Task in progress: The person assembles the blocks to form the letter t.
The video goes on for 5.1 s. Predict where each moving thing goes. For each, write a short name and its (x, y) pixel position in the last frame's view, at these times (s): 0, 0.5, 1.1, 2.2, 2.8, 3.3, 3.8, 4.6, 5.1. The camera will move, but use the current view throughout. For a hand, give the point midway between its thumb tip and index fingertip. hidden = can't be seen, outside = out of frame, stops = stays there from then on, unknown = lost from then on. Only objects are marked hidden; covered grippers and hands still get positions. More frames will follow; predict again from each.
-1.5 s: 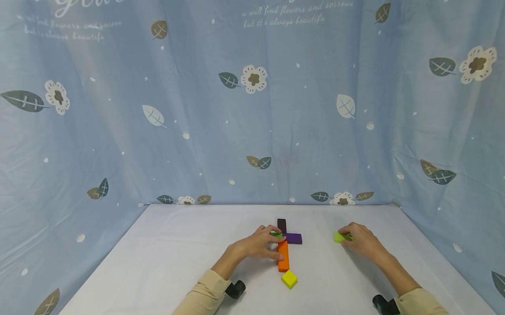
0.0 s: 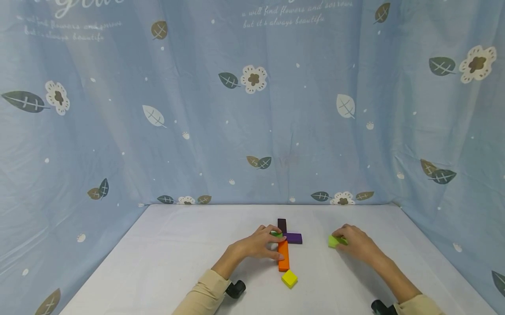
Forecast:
light green block: (337, 242) (333, 244) (326, 249) (319, 257) (316, 261) (313, 264) (312, 266) (309, 274) (308, 280)
right hand: (336, 245) (332, 249) (324, 253) (318, 262) (314, 265) (311, 269) (310, 272) (307, 281) (306, 286)

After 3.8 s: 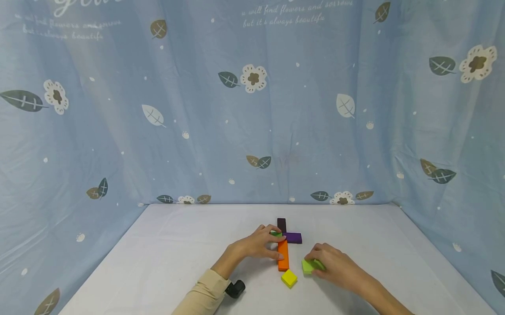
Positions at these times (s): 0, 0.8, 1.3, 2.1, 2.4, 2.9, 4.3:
light green block: (312, 266) (309, 274) (308, 280) (308, 285) stops
right hand: (309, 272) (306, 280) (306, 285) (306, 291) stops

